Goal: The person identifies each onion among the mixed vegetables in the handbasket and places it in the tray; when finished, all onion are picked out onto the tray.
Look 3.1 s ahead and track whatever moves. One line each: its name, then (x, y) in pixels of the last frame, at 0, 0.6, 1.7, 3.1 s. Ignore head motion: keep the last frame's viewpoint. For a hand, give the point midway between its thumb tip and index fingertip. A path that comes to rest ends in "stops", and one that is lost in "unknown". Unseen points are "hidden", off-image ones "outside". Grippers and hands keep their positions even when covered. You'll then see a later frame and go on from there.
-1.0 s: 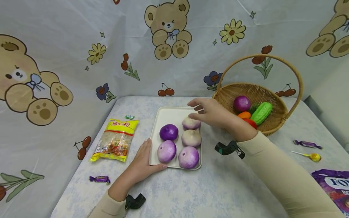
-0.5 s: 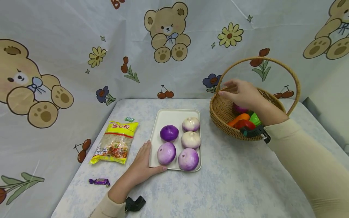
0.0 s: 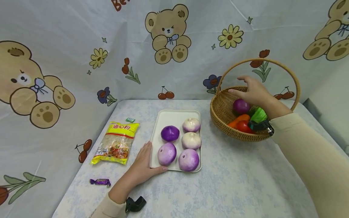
right hand: (236, 83) (238, 88) (242, 102) unknown

